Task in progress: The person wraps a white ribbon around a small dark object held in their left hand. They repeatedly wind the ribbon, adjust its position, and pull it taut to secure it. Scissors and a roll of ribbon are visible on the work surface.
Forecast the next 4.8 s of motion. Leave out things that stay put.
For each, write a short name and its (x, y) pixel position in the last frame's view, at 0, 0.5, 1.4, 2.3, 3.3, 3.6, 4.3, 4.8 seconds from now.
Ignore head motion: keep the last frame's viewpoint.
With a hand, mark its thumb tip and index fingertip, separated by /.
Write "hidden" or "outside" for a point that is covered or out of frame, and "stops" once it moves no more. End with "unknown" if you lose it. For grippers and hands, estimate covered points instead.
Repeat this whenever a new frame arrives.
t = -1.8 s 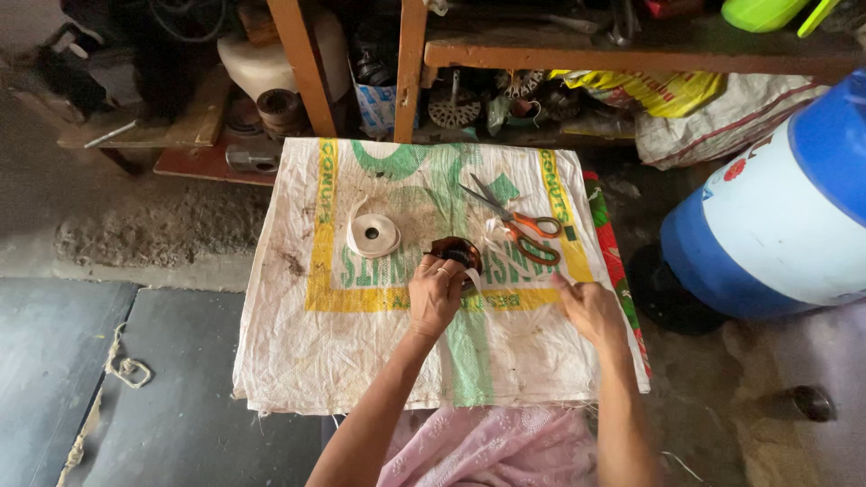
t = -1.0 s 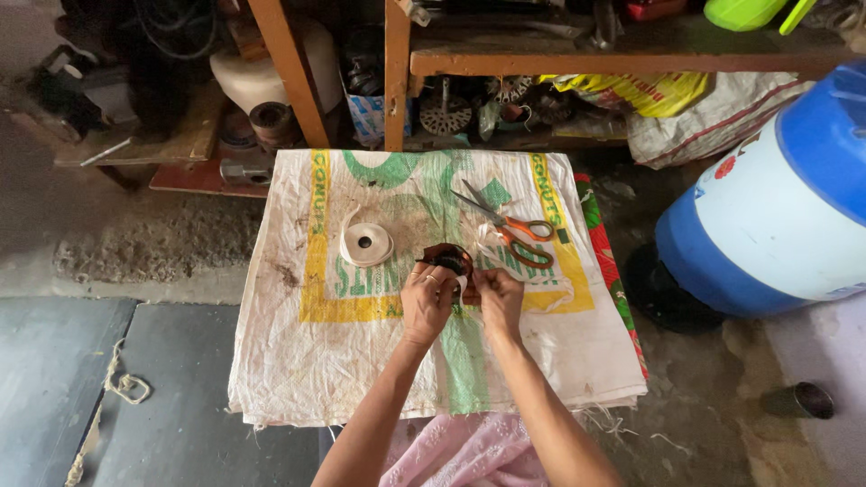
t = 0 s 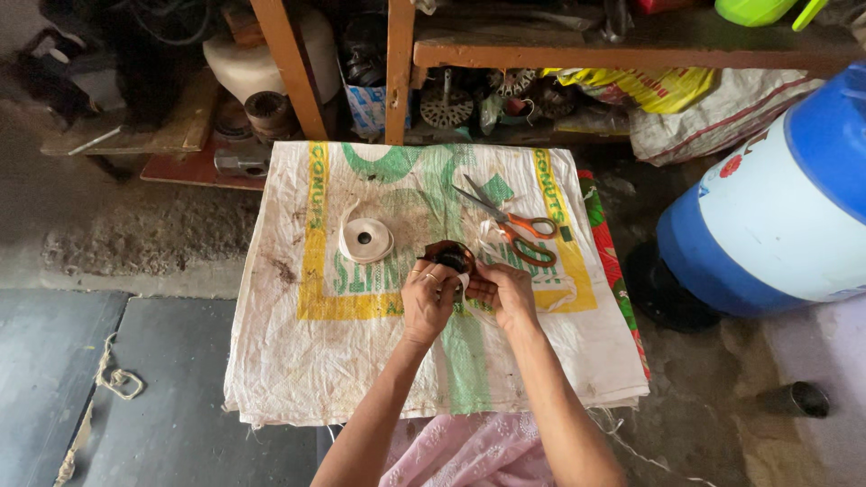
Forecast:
long white ribbon strip: (464, 280) (465, 279) (467, 278) (469, 283) (468, 282) (468, 285) (493, 233) (488, 238)
right hand: (482, 262)/(479, 268) (477, 258)/(478, 267) (472, 266)/(471, 271) (467, 262)/(479, 267) (486, 275)/(484, 279) (469, 295)/(468, 296) (519, 232)/(516, 228) (487, 219)/(499, 228)

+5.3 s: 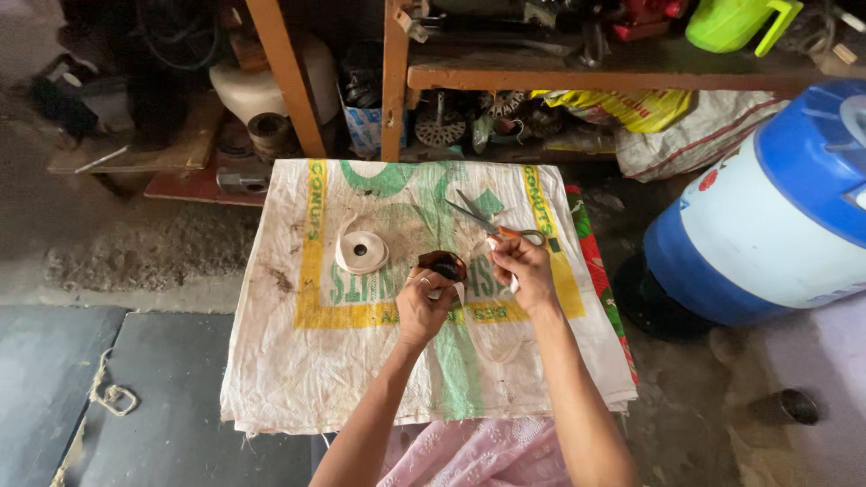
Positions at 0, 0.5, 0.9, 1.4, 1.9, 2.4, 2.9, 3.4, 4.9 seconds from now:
long white ribbon strip: (503, 268) (487, 318) (476, 311) (469, 312) (468, 311) stops
right hand: (496, 256)/(499, 253) (507, 321)/(489, 304) (486, 314)/(483, 303) (474, 316)/(472, 309) (468, 308)/(468, 305) (473, 306)/(472, 301) (480, 312)/(478, 307) (477, 314)/(473, 311) (472, 305)/(470, 299)

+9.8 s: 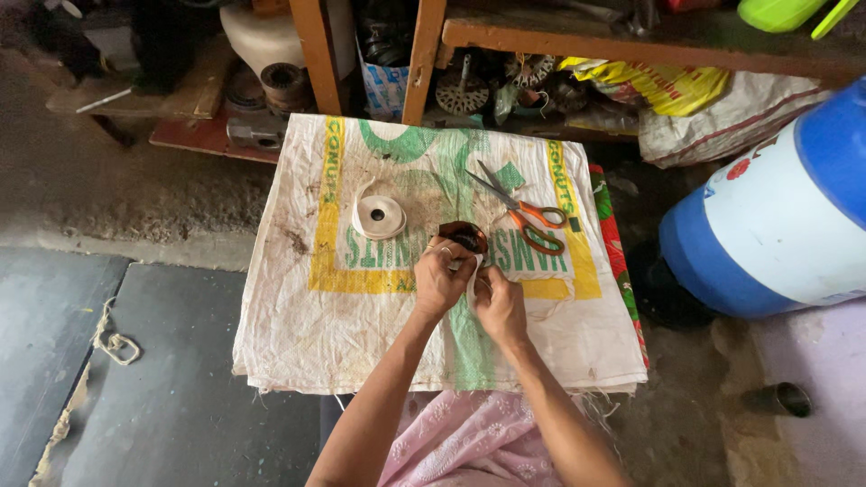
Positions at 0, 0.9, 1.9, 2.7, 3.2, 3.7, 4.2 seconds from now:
long white ribbon strip: (476, 271) (489, 282) (492, 284) (494, 283) (506, 218) (493, 232) (479, 256)
right hand: (479, 279)/(479, 276) (493, 242)/(508, 232) (473, 251)/(470, 256) (474, 243)/(467, 237) (555, 162)/(568, 160) (541, 225)/(547, 217) (478, 242)/(477, 238)

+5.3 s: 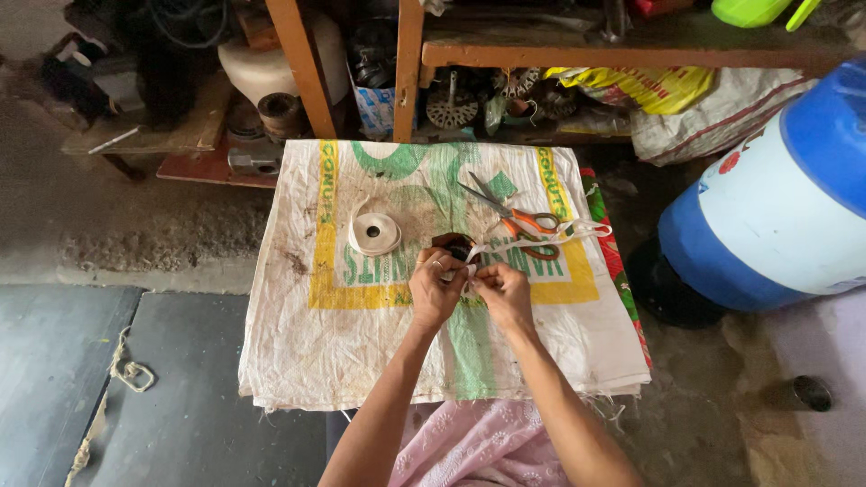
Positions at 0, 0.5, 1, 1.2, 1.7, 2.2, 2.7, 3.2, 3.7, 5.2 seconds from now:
long white ribbon strip: (495, 248) (496, 248) (493, 251) (486, 256) (483, 254) (484, 262) (484, 265) (482, 262) (482, 257) (481, 225)
right hand: (472, 280)/(477, 277) (470, 284)/(474, 280) (481, 275)/(485, 274) (493, 273)/(494, 264) (488, 289)/(485, 260) (477, 293)/(496, 269) (481, 283)/(488, 284) (488, 282)/(485, 284) (481, 300)/(490, 292) (503, 246)/(501, 244)

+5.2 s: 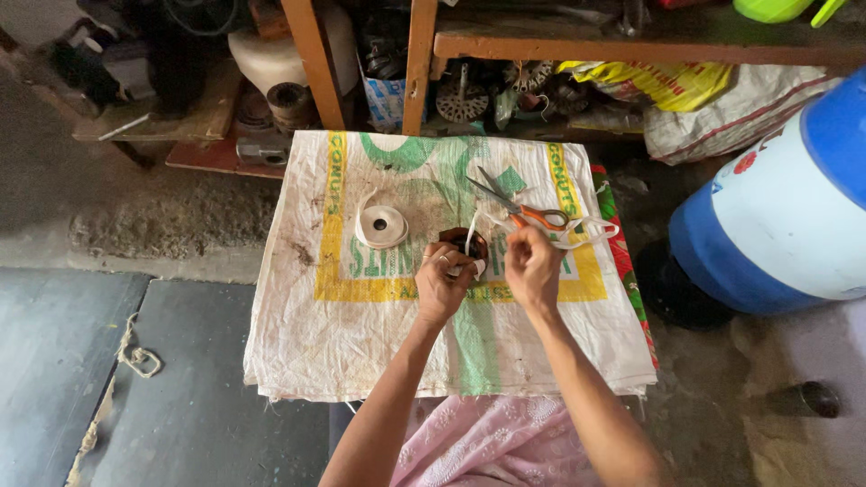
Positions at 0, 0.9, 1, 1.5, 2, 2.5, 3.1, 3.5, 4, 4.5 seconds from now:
long white ribbon strip: (490, 223) (486, 245) (488, 246) (487, 254) (486, 253) (494, 235) (551, 243) (467, 244) (471, 228) (483, 231)
right hand: (511, 244)/(509, 243) (483, 284)/(496, 287) (483, 284)/(499, 278) (485, 281)/(493, 283) (482, 278)/(488, 292) (503, 239)/(499, 250) (446, 233)/(480, 259) (457, 213)/(464, 234) (477, 195)/(470, 209) (484, 281)/(489, 275)

